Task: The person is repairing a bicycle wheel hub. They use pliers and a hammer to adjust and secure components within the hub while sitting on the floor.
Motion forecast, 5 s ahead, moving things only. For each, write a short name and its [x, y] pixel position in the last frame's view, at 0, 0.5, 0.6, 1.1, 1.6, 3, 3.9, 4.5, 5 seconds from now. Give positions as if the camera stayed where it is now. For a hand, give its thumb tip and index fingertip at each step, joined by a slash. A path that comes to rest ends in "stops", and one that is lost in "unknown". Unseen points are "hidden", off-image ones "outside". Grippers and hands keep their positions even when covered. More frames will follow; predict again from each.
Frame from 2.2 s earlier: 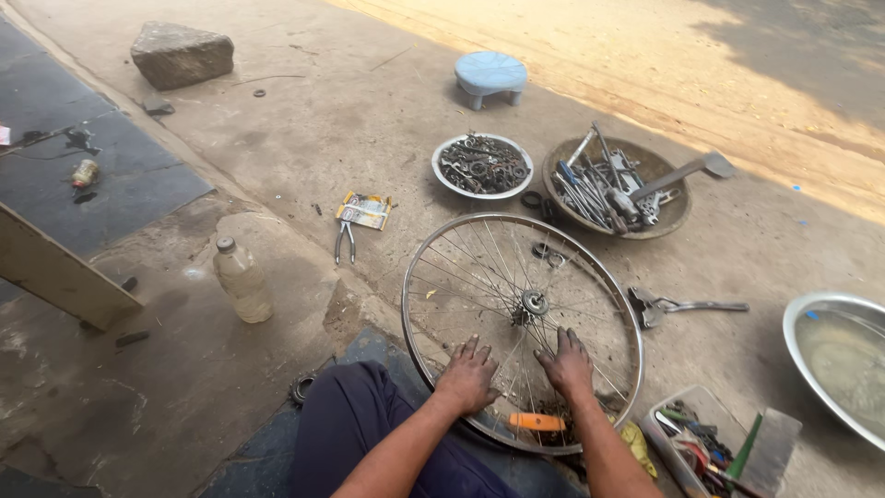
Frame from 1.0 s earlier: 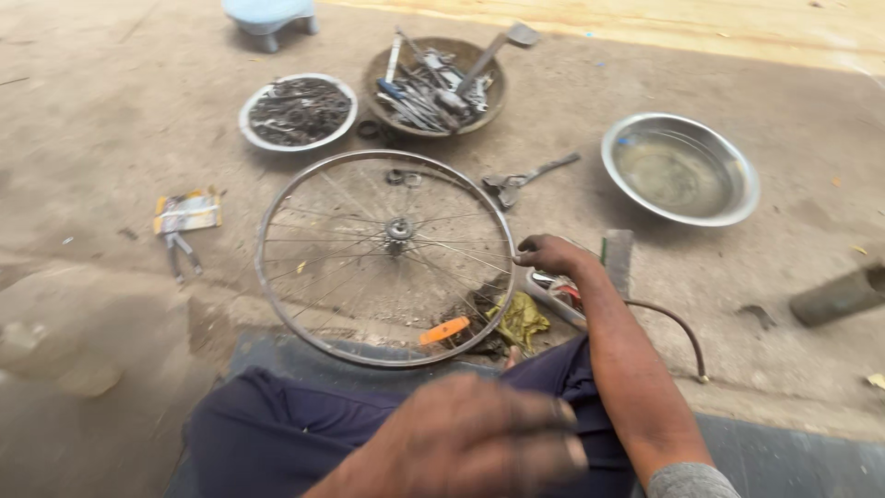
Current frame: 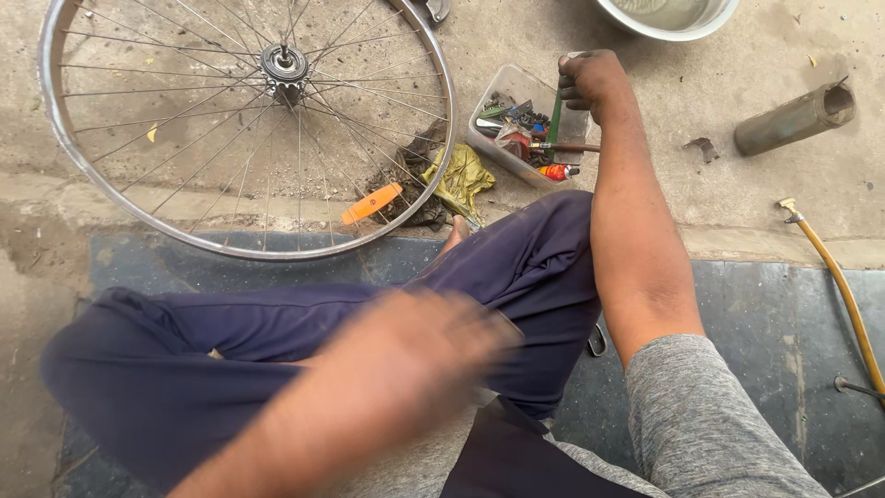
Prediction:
spoked bicycle wheel: [263, 80] [248, 72] [245, 70] [235, 67] [224, 73] [258, 71] [287, 83] [302, 76] [285, 78]
brown-handled screwdriver: hidden hidden hidden hidden hidden [555, 87] [504, 87] stops
left hand: [465, 388]/[495, 341] [283, 220]/[265, 182] [285, 216]/[268, 182] [297, 208]/[279, 180] [296, 211]/[278, 181] [310, 218]/[293, 190] [315, 221]/[300, 196] [312, 217]/[300, 201] [315, 212]/[301, 188]
right hand: [560, 58]/[561, 69] [519, 96]/[528, 98] [517, 109]/[529, 111] [505, 122]/[516, 117] [507, 136]/[515, 129] [551, 64]/[550, 55] [593, 34]/[594, 43] [635, 259]/[642, 253] [610, 251]/[614, 237]

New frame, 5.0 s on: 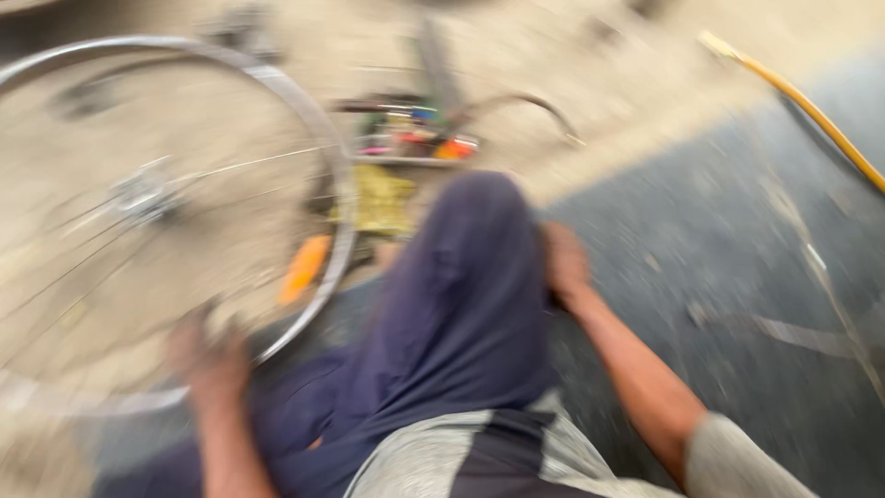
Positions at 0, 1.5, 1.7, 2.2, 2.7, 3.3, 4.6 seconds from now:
spoked bicycle wheel: [138, 214] [76, 265] [76, 263] [81, 256] stops
large metal scissors: hidden [83, 125] [84, 119] [87, 113] [75, 106] [69, 107] [67, 110]
left hand: [237, 320]/[212, 304] [204, 310]/[179, 297] [206, 310]/[181, 293] [211, 308]/[189, 295] stops
right hand: [540, 237]/[538, 222] [128, 141]/[140, 132] [136, 139]/[144, 128] [131, 129]/[151, 120] [118, 119]/[134, 110] [114, 120]/[130, 113] [116, 123]/[132, 119]

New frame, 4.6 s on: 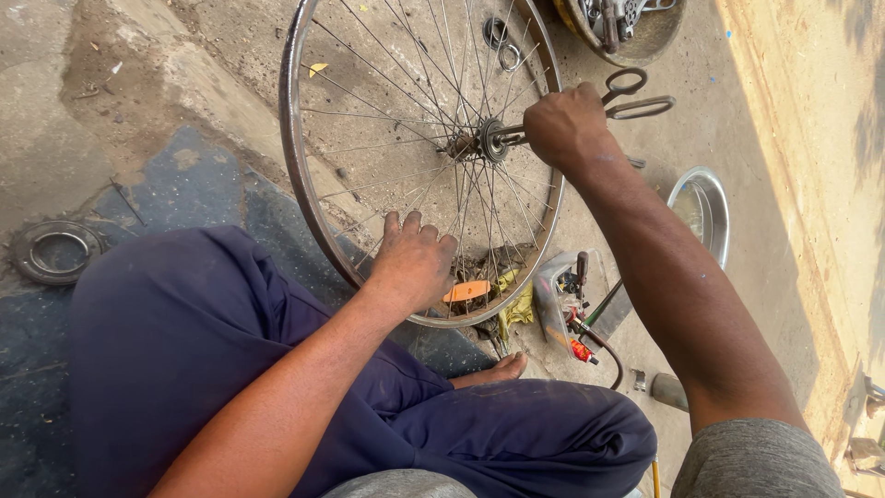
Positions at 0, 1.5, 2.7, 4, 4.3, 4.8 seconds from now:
large metal scissors: [582, 120] [575, 184] [568, 170] stops
right hand: [548, 129]/[561, 143] [540, 178]/[546, 181] [538, 165]/[543, 168] [539, 153]/[545, 162] stops

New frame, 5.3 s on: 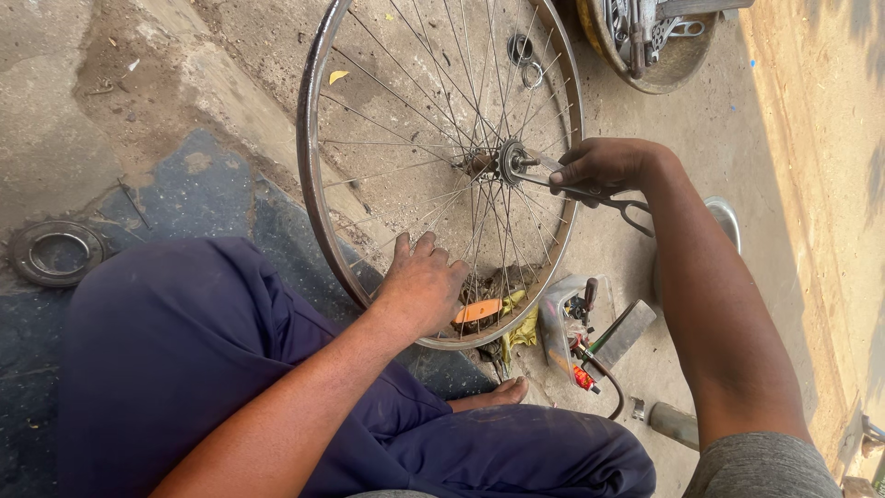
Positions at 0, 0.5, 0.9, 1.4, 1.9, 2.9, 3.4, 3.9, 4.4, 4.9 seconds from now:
large metal scissors: [584, 191] [584, 192] [598, 167] [602, 145] [605, 173] [565, 214] [581, 190] [584, 193] [582, 194] [594, 172]
left hand: [450, 296]/[451, 271] [451, 300]/[451, 270] [454, 302]/[453, 268] [454, 298]/[460, 269] [458, 296]/[466, 272] [472, 379]/[471, 326] stops
right hand: [551, 179]/[557, 190] [551, 181]/[556, 192] [550, 173]/[566, 183] [556, 152]/[567, 160] [567, 165]/[575, 165] [535, 186]/[540, 200] [544, 173]/[557, 190] [545, 172]/[555, 186] [542, 173]/[553, 191] [542, 168]/[560, 182]

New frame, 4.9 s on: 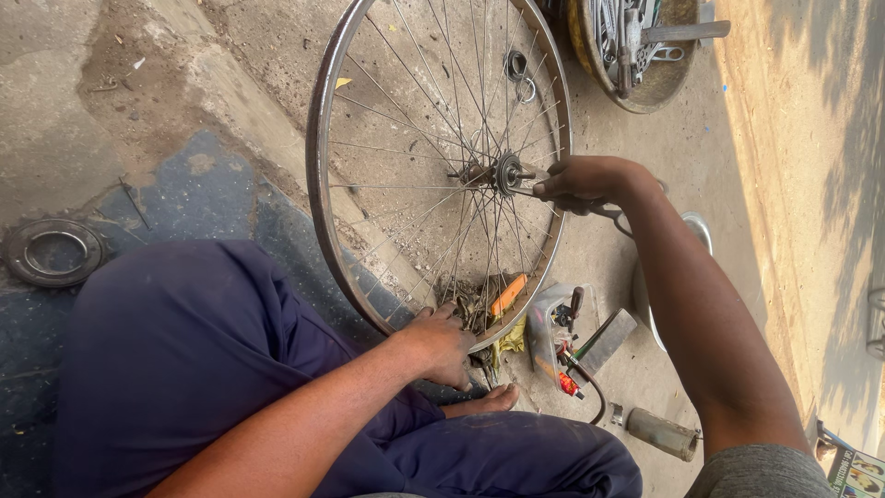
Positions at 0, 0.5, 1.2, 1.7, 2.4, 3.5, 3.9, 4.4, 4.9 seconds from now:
large metal scissors: [586, 195] [598, 166] [613, 209] [583, 249] [571, 227] [569, 216] [569, 217] [570, 219] [571, 211]
left hand: [462, 392]/[464, 344] [460, 389]/[461, 345] [466, 393]/[464, 351] [475, 281]/[462, 252] [446, 295]/[435, 269] [443, 296]/[438, 270] [442, 295]/[439, 267] [443, 296]/[438, 270] [434, 302]/[438, 273]
right hand: [536, 190]/[553, 204] [550, 182]/[558, 182] [562, 194]/[570, 190] [539, 212]/[549, 225] [529, 196]/[528, 215] [530, 181]/[529, 207] [531, 184]/[528, 208] [530, 185]/[529, 209] [523, 183]/[533, 204]

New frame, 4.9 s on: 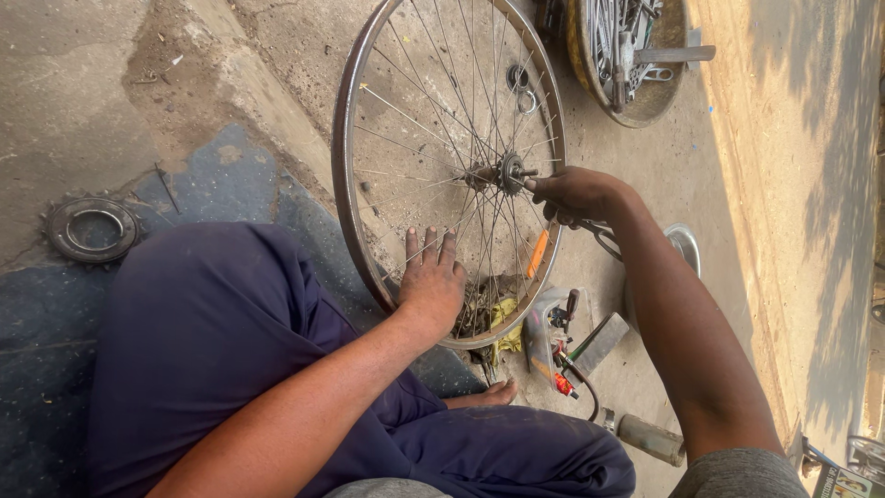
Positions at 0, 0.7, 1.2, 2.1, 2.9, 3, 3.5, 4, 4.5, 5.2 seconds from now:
spoked bicycle wheel: [458, 172] [457, 169] [458, 169] [465, 172] [467, 186] [467, 187] [476, 184] [500, 181] [498, 182] [509, 182]
large metal scissors: [574, 212] [596, 183] [598, 179] [592, 184] [575, 185] [575, 185] [562, 231] [604, 341] [613, 323] [568, 330]
left hand: [441, 294]/[445, 267] [431, 298]/[447, 264] [426, 302]/[449, 264] [432, 296]/[444, 268] [426, 300]/[437, 269] [425, 304]/[436, 272] [430, 304]/[444, 266] stops
right hand: [528, 184]/[537, 205] [527, 192]/[552, 201] [527, 195]/[555, 199] [523, 199]/[544, 198] [516, 193]/[526, 187] [519, 191]/[526, 187] [524, 201]/[539, 196] [588, 300]/[600, 308] [644, 310]/[634, 307] [632, 313]/[624, 308]

